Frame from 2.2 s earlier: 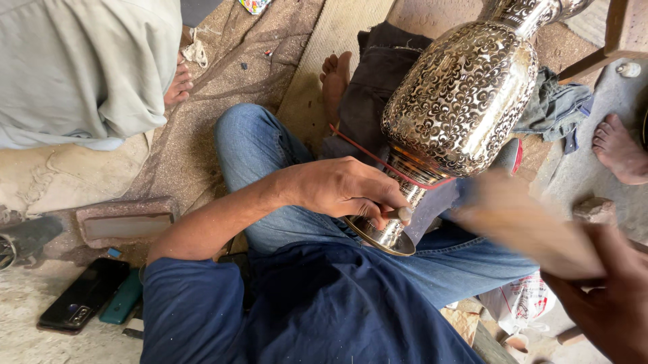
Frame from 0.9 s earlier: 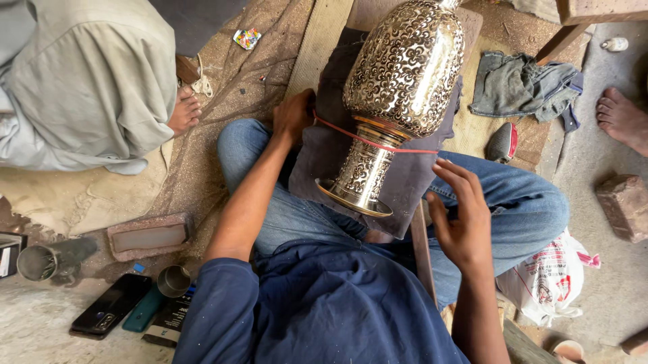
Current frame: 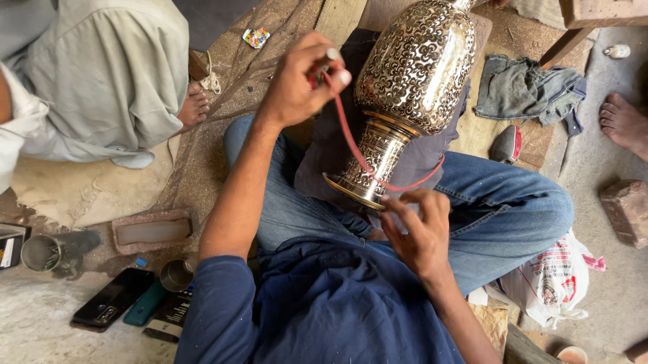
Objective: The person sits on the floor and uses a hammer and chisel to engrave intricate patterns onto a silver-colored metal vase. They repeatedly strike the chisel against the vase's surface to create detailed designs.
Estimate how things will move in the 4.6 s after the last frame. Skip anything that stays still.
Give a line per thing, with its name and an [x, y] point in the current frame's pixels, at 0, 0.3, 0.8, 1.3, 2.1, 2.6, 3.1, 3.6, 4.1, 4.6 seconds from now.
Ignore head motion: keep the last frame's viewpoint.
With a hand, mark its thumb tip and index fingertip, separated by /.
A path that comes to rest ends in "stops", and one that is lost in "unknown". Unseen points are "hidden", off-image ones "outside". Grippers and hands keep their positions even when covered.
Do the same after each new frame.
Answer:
engraved silver metal vase: [413, 79] [409, 87] [413, 84] [416, 84] [458, 110] stops
wooden mallet stick: [432, 246] [432, 246] hidden hidden [457, 282] [551, 240] [540, 247] [508, 230] [491, 222] [501, 227]
small chisel with red band: [318, 77] [386, 9] [316, 54] [319, 85] [497, 84] [506, 183] [504, 178] stops
red elastic cord: [367, 167] [445, 80] [369, 37] [387, 24] [427, 22] stops
left hand: [351, 80]/[337, 80] [422, 43]/[398, 43] [332, 62]/[315, 63] [334, 95]/[326, 96] [502, 116]/[522, 65] [512, 194]/[489, 174] [506, 191]/[488, 162] [506, 188]/[487, 167] [490, 166]/[491, 166] [491, 168]/[492, 165]
right hand: [384, 215]/[389, 196] [408, 226]/[425, 219] [407, 221]/[417, 211] [409, 209]/[421, 197] [442, 254]/[457, 224] [482, 248]/[487, 231] [470, 239]/[481, 234] [444, 236]/[460, 233] [444, 235]/[459, 234] [450, 235]/[464, 234]

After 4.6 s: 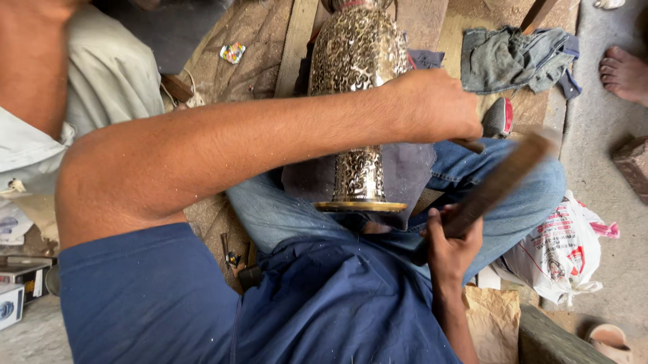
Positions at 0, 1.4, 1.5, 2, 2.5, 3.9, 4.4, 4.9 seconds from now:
wooden mallet stick: [482, 196] [477, 190] [510, 206] [482, 193] [531, 202] [488, 197] [530, 205] [493, 191]
small chisel with red band: [464, 144] [461, 146] [460, 147] [463, 139] [459, 140] [453, 139] [450, 138] [444, 135]
left hand: [453, 136]/[456, 134] [443, 129]/[452, 133] [450, 139]/[454, 134] [440, 122]/[451, 122] [442, 123]/[459, 124] [431, 124]/[448, 127] [433, 122]/[451, 124] [422, 122]/[446, 125]
right hand: [433, 212]/[449, 210] [438, 213]/[452, 214] [441, 213]/[455, 214] [443, 216]/[456, 217] [457, 216]/[470, 217] [468, 213]/[480, 215] [475, 214]/[491, 215] [480, 211]/[496, 211]

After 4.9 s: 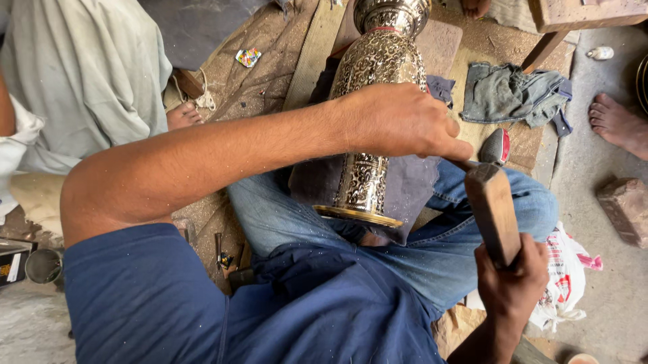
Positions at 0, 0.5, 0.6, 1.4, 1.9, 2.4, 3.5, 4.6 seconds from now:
wooden mallet stick: [497, 222] [554, 236] [500, 222] [514, 222] [570, 230] [542, 216] [587, 232] [516, 214]
small chisel with red band: [461, 164] [458, 168] [458, 162] [454, 161] [452, 161] [449, 160] [441, 161] [419, 164]
left hand: [440, 149]/[463, 155] [441, 147]/[457, 150] [435, 150]/[456, 155] [431, 143]/[446, 144] [422, 138]/[452, 144] [421, 139]/[449, 143] [404, 131]/[442, 139] [391, 145]/[426, 147]
right hand: [484, 241]/[499, 243] [490, 239]/[506, 240] [490, 241]/[510, 243] [513, 247]/[524, 245] [525, 245]/[542, 245] [513, 232]/[532, 230] [546, 238]/[561, 241] [544, 228]/[563, 229]

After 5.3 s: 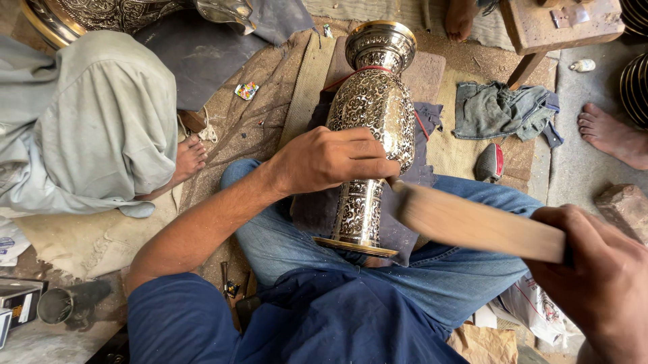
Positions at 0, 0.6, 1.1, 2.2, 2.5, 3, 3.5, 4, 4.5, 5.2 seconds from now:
wooden mallet stick: [496, 229] [469, 231] [452, 221] [450, 204] [437, 215] [439, 201] [432, 199] [416, 230] [418, 219] [421, 206]
small chisel with red band: [393, 182] [383, 176] hidden [371, 152] [363, 167] [364, 154] [363, 152] [350, 166] [347, 171] [340, 166]
left hand: [376, 169]/[400, 165] [362, 160]/[390, 162] [366, 175]/[390, 164] [363, 172]/[378, 158] [369, 174]/[375, 163] [357, 177]/[368, 161] [356, 176]/[362, 159] [360, 175]/[364, 160] [359, 169]/[361, 164] [361, 170]/[354, 160]
right hand: [527, 235]/[539, 220] [517, 240]/[525, 212] [508, 227]/[515, 206] [505, 224]/[514, 197] [503, 225]/[508, 190] [514, 214]/[511, 182] [498, 213]/[505, 193] [492, 218]/[496, 186] [509, 226]/[473, 162] [510, 216]/[461, 151]

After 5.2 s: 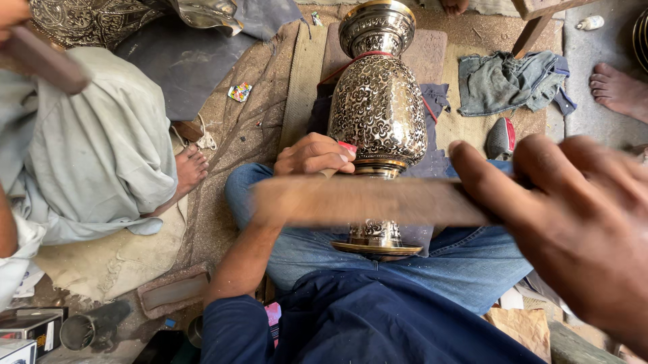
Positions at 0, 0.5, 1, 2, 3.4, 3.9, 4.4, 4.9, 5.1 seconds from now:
wooden mallet stick: [420, 202] [428, 191] [415, 207] [423, 201] [419, 214] [415, 214] [424, 210] [412, 221] [418, 218]
small chisel with red band: [332, 167] [343, 153] [326, 171] [340, 156] [323, 183] [322, 184] [326, 185] [321, 189] [320, 191]
left hand: [354, 168]/[345, 159] [345, 170]/[343, 158] [350, 167]/[336, 161] [351, 173]/[337, 164] [354, 175]/[331, 172] [354, 177]/[329, 175] stops
right hand: [515, 204]/[457, 140] [505, 208]/[457, 147] [489, 210]/[429, 154] [477, 210]/[434, 156] [464, 213]/[414, 164] [462, 212]/[400, 166] [459, 218]/[396, 169] [457, 207]/[379, 178] [456, 211]/[377, 180]

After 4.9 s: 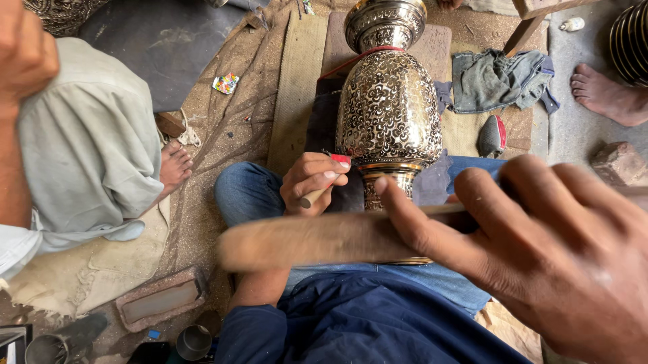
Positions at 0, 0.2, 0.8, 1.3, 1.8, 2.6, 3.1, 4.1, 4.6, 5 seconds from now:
engraved silver metal vase: [389, 115] [389, 115] [389, 115] [389, 115] [389, 115] [389, 115] [402, 109] [397, 94] [398, 92] [385, 94]
wooden mallet stick: [430, 229] [436, 225] [444, 215] [434, 225] [409, 244] [539, 194] [500, 233] [465, 216] [536, 226] [552, 234]
small chisel with red band: [319, 190] [319, 192] [320, 189] [319, 193] [318, 198] [309, 41] [338, 21] [410, 10] outside [487, 136]
left hand: [346, 172]/[330, 175] [348, 176]/[328, 178] [350, 175]/[328, 176] [348, 176]/[327, 182] [349, 177]/[325, 184] [322, 12]/[327, 8] outside/[348, 17] outside outside [471, 148]/[508, 129]
right hand: [475, 213]/[396, 184] [474, 217]/[393, 186] [468, 210]/[385, 179] [467, 215]/[380, 190] [457, 215]/[369, 195] [493, 241]/[503, 220] [446, 257]/[455, 251] [423, 244]/[428, 232] [467, 233]/[472, 219] [477, 229]/[488, 211]

